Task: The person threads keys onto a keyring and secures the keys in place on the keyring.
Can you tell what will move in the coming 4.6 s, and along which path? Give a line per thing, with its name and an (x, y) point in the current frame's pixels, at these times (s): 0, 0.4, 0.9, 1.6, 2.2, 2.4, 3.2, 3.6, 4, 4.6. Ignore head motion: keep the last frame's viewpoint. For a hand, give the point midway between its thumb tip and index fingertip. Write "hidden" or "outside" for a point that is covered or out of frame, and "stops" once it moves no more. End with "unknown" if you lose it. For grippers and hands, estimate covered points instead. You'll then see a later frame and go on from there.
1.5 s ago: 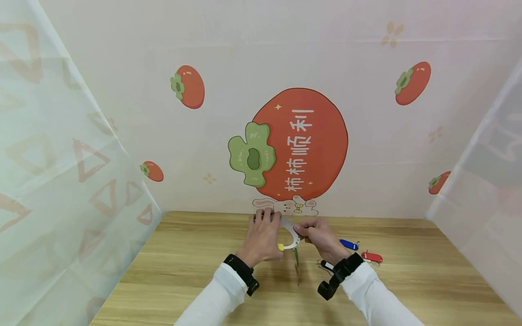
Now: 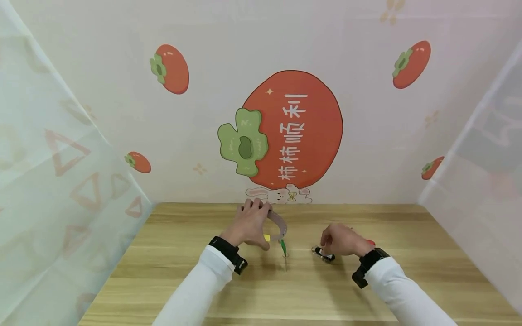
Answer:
key with black tag: (324, 254) (324, 254) (324, 254) (324, 254) (324, 254) (324, 254) (324, 256) (322, 251) (310, 235) (308, 219)
right hand: (319, 252) (321, 259) (296, 228) (286, 232) (291, 228) (309, 225) (313, 249) (313, 239) (310, 225) (309, 207)

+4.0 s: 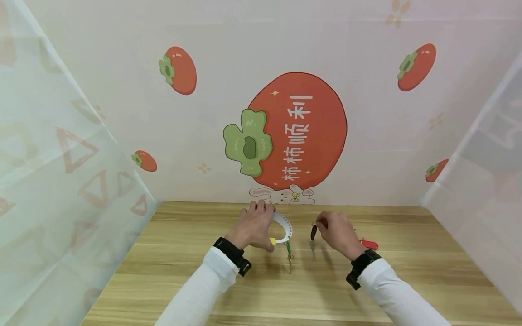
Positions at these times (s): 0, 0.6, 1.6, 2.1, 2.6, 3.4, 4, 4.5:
key with black tag: (313, 235) (312, 219) (316, 219) (314, 220) (311, 228) (297, 240) stops
right hand: (313, 225) (312, 208) (314, 203) (314, 207) (309, 215) (294, 230) stops

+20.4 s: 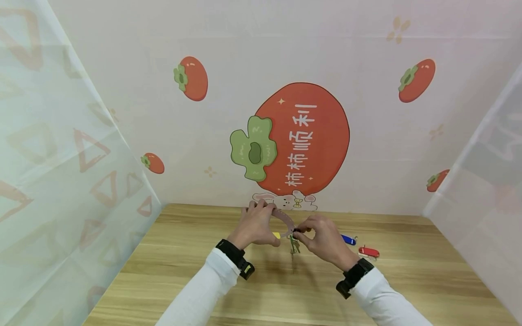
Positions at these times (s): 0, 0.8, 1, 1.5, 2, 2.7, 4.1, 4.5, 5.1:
key with black tag: (297, 235) (296, 243) (298, 247) (301, 248) (300, 249) (293, 246) stops
key with blue tag: (348, 240) (348, 240) (348, 240) (348, 240) (348, 240) (348, 240) (344, 237) (343, 231) (335, 228)
right hand: (291, 237) (295, 227) (292, 226) (288, 227) (287, 227) (327, 225) (352, 231) (345, 223) (335, 217)

